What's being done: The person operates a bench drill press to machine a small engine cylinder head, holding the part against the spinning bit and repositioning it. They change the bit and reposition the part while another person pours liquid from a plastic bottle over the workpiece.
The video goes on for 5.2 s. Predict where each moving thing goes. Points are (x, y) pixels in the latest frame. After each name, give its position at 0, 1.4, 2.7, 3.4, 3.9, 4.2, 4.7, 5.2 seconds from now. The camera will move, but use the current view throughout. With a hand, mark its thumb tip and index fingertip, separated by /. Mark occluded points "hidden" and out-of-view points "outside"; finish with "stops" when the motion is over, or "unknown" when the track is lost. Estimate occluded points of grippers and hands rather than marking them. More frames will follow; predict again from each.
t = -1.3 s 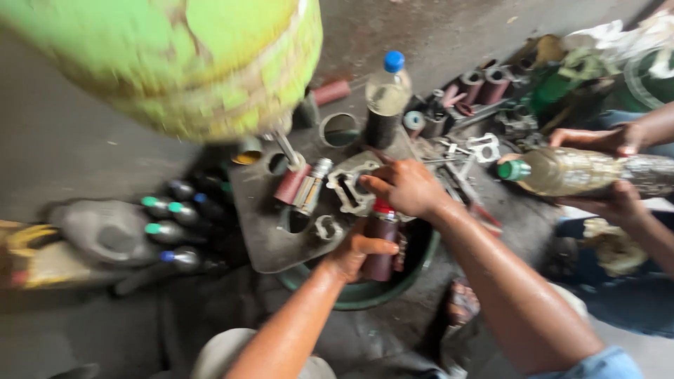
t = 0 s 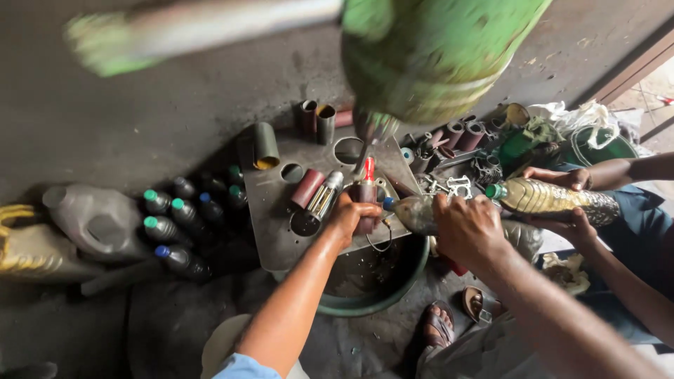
maroon honing tool with red top: (366, 197) (369, 192) (375, 189) (374, 196) (373, 213) (374, 209) (377, 198) (369, 200)
clear plastic bottle with blue cap: (458, 223) (537, 205) (535, 208) (563, 197) (561, 186) (564, 180) (578, 198) (576, 226)
left hand: (377, 208)/(378, 198) (360, 200)/(360, 185) (373, 187)/(368, 178) (394, 208)/(381, 189) (388, 206)/(380, 189) (389, 204)/(384, 198) (392, 203)/(383, 190) (390, 200)/(380, 188)
right hand: (448, 227)/(447, 204) (468, 195)/(467, 174) (474, 202)/(470, 177) (483, 195)/(474, 161) (477, 184)/(474, 159) (474, 185)/(466, 155) (502, 209)/(476, 161) (487, 215)/(471, 176)

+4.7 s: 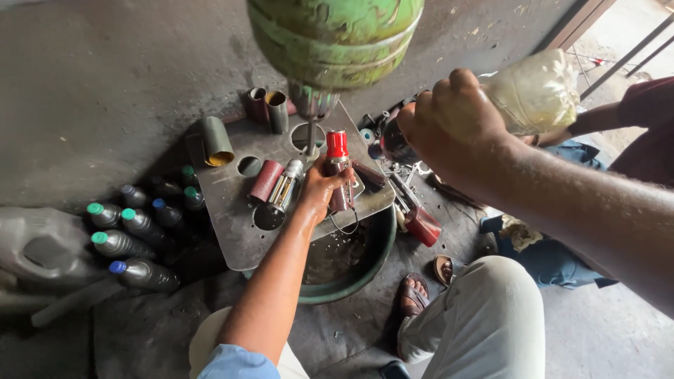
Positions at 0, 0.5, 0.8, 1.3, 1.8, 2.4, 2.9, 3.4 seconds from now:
maroon honing tool with red top: (339, 172) (332, 174) (332, 170) (330, 160) (345, 169) (352, 175) (358, 173) (351, 174)
clear plastic bottle with blue cap: (484, 112) (485, 136) (492, 124) (465, 51) (403, 56) (390, 100) (384, 85) (384, 85)
left hand: (353, 173)/(345, 163) (351, 171)/(341, 162) (350, 170)/(340, 156) (352, 160)/(337, 144) (365, 184)/(349, 159) (369, 189)/(344, 158) (371, 185)/(351, 160) (370, 184)/(350, 158)
right hand: (448, 158)/(420, 116) (435, 167)/(417, 132) (435, 163)/(421, 128) (401, 121)/(435, 82) (352, 107)/(386, 74) (362, 122)/(382, 109) (358, 174)/(351, 161) (345, 165)/(363, 157)

